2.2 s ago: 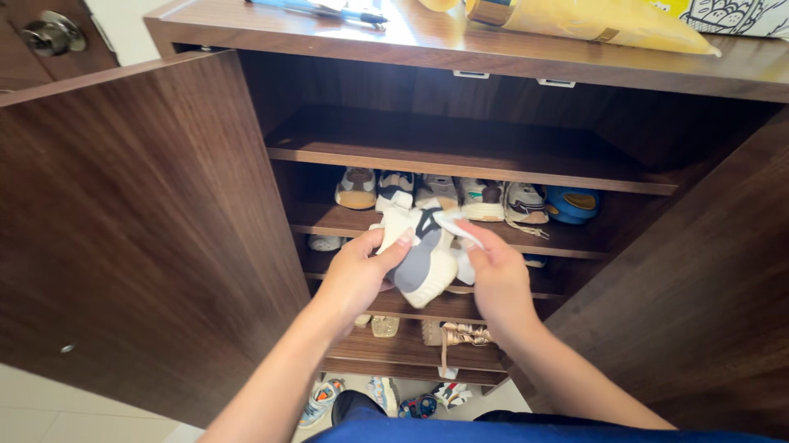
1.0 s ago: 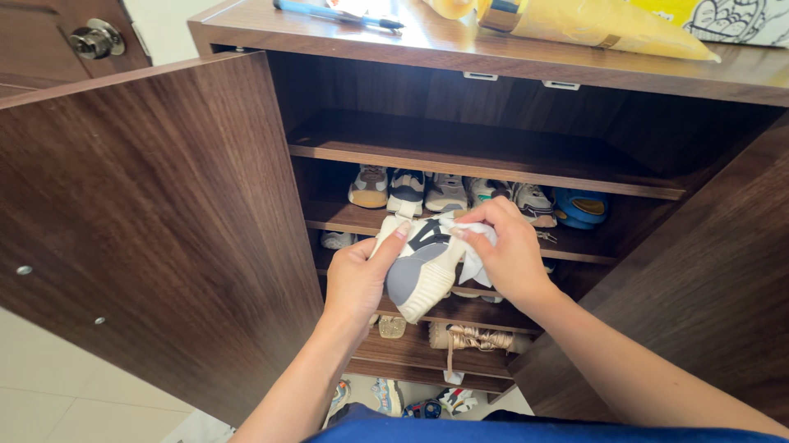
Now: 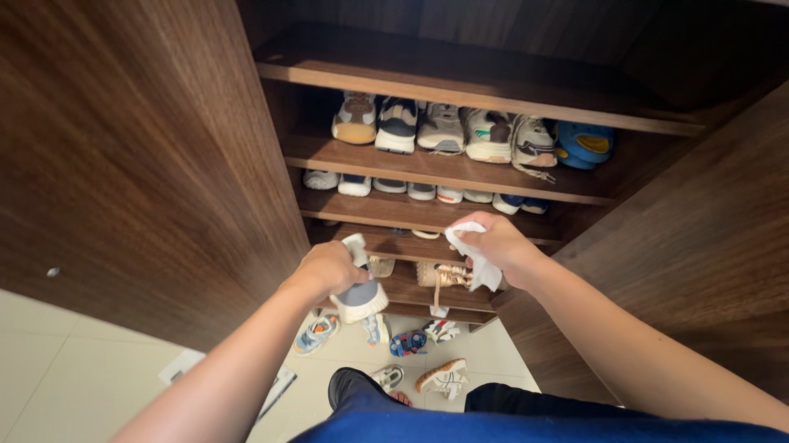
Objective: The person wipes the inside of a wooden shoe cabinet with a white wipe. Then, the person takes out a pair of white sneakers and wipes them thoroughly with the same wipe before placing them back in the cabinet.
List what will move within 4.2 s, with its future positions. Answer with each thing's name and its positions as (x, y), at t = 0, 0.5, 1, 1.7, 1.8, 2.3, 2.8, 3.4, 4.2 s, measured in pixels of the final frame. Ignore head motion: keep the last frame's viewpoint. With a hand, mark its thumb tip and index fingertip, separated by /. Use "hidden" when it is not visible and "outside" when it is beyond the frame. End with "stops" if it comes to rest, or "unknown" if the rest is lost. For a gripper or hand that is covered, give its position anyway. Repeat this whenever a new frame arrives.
white sneaker with black stripes and gray heel: (357, 288) (428, 187) (391, 183) (411, 204) (401, 202) (401, 194) (396, 196) (392, 174) (389, 171)
white wipe: (476, 255) (468, 223) (472, 183) (464, 156) (439, 150) (490, 137) (470, 152) (451, 160) (465, 114)
left hand: (370, 280)/(348, 271) (412, 263)/(416, 238) (387, 192)/(386, 178) (393, 204)/(409, 202) (384, 197)/(398, 194) (375, 204)/(390, 196) (371, 197)/(394, 195) (372, 174)/(402, 174) (373, 176)/(391, 174)
right hand: (459, 236)/(452, 233) (468, 167)/(438, 187) (488, 159)/(482, 133) (484, 167)/(462, 137) (460, 191)/(437, 160) (506, 136)/(499, 103) (464, 137)/(472, 132) (453, 164)/(450, 136) (457, 115)/(466, 99)

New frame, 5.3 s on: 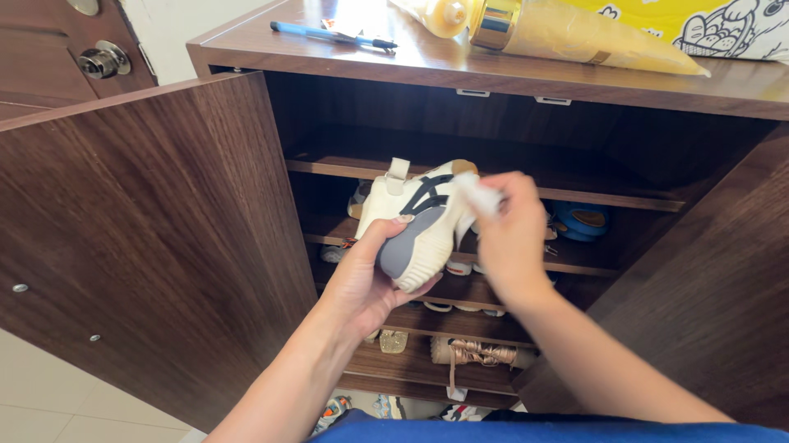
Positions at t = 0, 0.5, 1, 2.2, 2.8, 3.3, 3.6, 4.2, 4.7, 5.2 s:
white sneaker with black stripes and gray heel: (415, 221) (415, 235) (412, 232) (407, 193) (403, 203) (401, 193) (420, 215) (451, 225) (444, 251) (437, 255)
white wipe: (473, 199) (486, 201) (480, 196) (448, 225) (442, 251) (455, 229) (490, 181) (547, 188) (499, 183) (476, 213)
left hand: (398, 221)/(418, 220) (396, 237)/(415, 233) (396, 234)/(413, 231) (387, 190)/(404, 189) (388, 205)/(404, 201) (388, 190)/(412, 187) (405, 218)/(421, 214) (445, 278)/(364, 201) (458, 283)/(402, 210) (450, 290)/(397, 216)
right hand: (467, 198)/(479, 190) (475, 204)/(485, 191) (466, 188)/(474, 188) (431, 226)/(442, 220) (427, 248)/(436, 238) (437, 217)/(447, 219) (474, 167)/(478, 169) (533, 181)/(514, 175) (500, 187)/(497, 186) (494, 210)/(462, 192)

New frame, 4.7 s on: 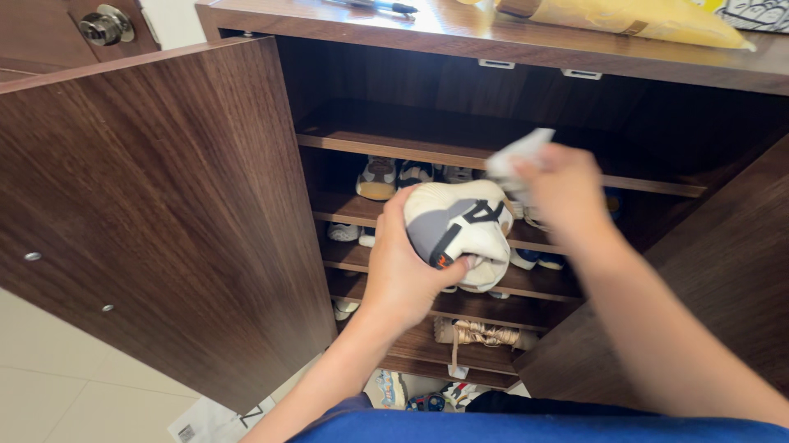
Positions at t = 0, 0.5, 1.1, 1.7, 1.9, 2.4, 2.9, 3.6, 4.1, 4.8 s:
white sneaker with black stripes and gray heel: (459, 231) (451, 235) (452, 250) (452, 241) (442, 249) (437, 241) (442, 258) (446, 267) (446, 234) (439, 235)
white wipe: (515, 160) (491, 191) (433, 200) (479, 153) (423, 199) (445, 153) (428, 225) (453, 227) (488, 184) (497, 205)
left hand: (473, 264)/(414, 188) (464, 271)/(409, 194) (459, 274)/(417, 199) (459, 278)/(418, 198) (456, 277)/(415, 195) (448, 273)/(406, 195) (453, 271)/(411, 195) (457, 281)/(373, 166) (457, 264)/(374, 173) (438, 270)/(392, 193)
right hand: (516, 164)/(512, 163) (511, 188)/(476, 168) (422, 209)/(417, 189) (470, 155)/(473, 152) (410, 210)/(414, 197) (442, 179)/(439, 152) (423, 224)/(426, 212) (443, 245)/(417, 208) (479, 184)/(489, 171) (511, 199)/(497, 179)

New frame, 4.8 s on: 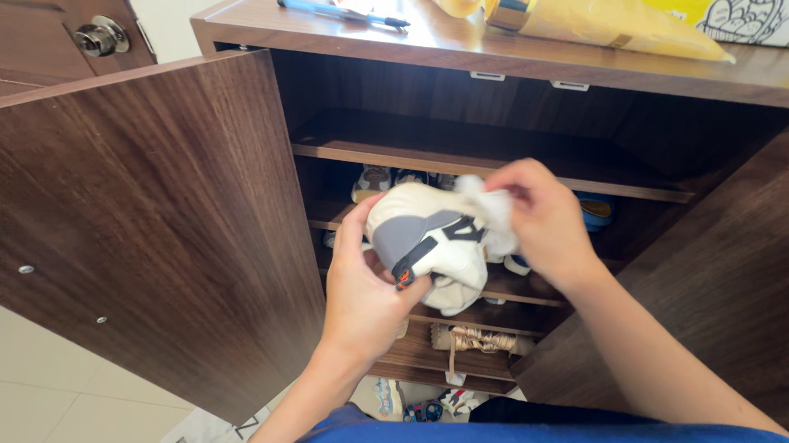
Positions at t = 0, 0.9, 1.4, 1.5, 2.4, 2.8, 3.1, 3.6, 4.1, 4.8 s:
white sneaker with black stripes and gray heel: (432, 241) (430, 233) (420, 231) (421, 237) (458, 256) (457, 246) (440, 239) (436, 227) (425, 223) (429, 219)
white wipe: (489, 212) (511, 161) (444, 196) (453, 209) (485, 172) (505, 176) (471, 183) (498, 181) (500, 192) (519, 195)
left hand: (431, 276)/(385, 200) (404, 255)/(368, 207) (416, 254)/(370, 195) (418, 260)/(375, 196) (426, 279)/(412, 202) (418, 262)/(403, 192) (421, 256)/(400, 205) (416, 251)/(393, 204) (409, 249)/(376, 216) (404, 244)/(368, 199)
right hand: (503, 205)/(489, 185) (539, 178)/(512, 151) (455, 209)/(447, 184) (448, 211)/(445, 200) (478, 176)/(475, 162) (506, 177)/(489, 171) (482, 202)/(465, 173) (500, 198)/(491, 160) (486, 209)/(484, 176) (511, 180)/(518, 170)

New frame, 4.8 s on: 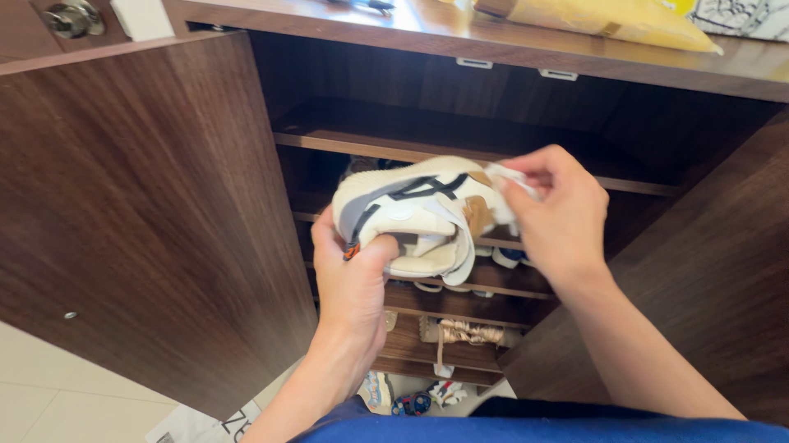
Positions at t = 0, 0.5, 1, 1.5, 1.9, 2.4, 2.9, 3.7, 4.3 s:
white sneaker with black stripes and gray heel: (417, 217) (403, 204) (411, 207) (412, 209) (412, 216) (421, 224) (398, 206) (420, 203) (409, 185)
white wipe: (507, 192) (473, 190) (480, 189) (476, 184) (471, 209) (475, 209) (483, 196) (461, 171) (406, 244)
left hand: (391, 242)/(354, 197) (390, 233)/(349, 194) (405, 237)/(351, 188) (408, 224)/(354, 167) (410, 230)/(357, 178) (414, 225)/(366, 175) (379, 219)/(337, 191) (394, 224)/(438, 226) (395, 210)/(434, 201)
right hand: (498, 177)/(506, 167) (464, 190)/(472, 180) (478, 176)/(481, 167) (458, 164)/(458, 153) (455, 199)/(445, 189) (458, 205)/(442, 201) (475, 174)/(474, 157) (461, 162)/(468, 143) (405, 241)/(404, 223)

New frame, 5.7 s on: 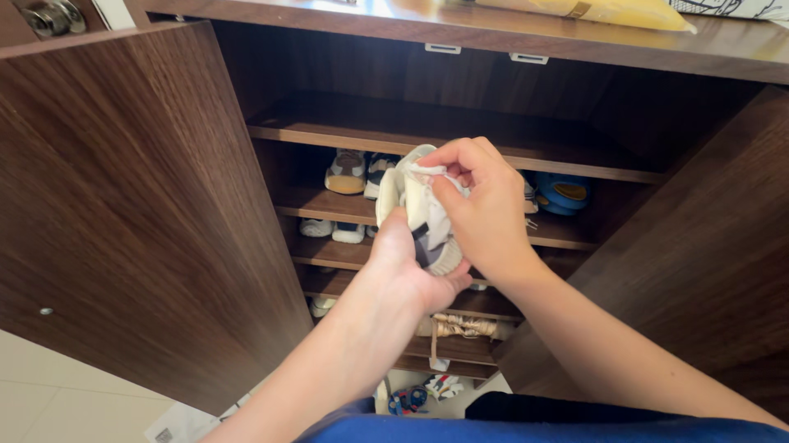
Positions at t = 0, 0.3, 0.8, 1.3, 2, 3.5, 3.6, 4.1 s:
white sneaker with black stripes and gray heel: (413, 207) (423, 171) (405, 185) (384, 200) (372, 217) (412, 192) (421, 190) (470, 205)
white wipe: (439, 197) (443, 220) (435, 177) (426, 178) (413, 213) (483, 178) (480, 182) (530, 217)
left hand: (403, 209)/(445, 203) (395, 188)/(445, 188) (376, 190)/(423, 193) (375, 195)/(400, 217) (351, 219)/(374, 233) (384, 197)/(413, 218) (394, 195)/(422, 217) (442, 214)/(458, 228)
right hand: (437, 182)/(430, 165) (447, 205)/(438, 188) (437, 160)/(439, 146) (429, 156)/(434, 147) (420, 190)/(426, 178) (488, 167)/(484, 146) (490, 171)/(487, 147) (539, 194)/(534, 177)

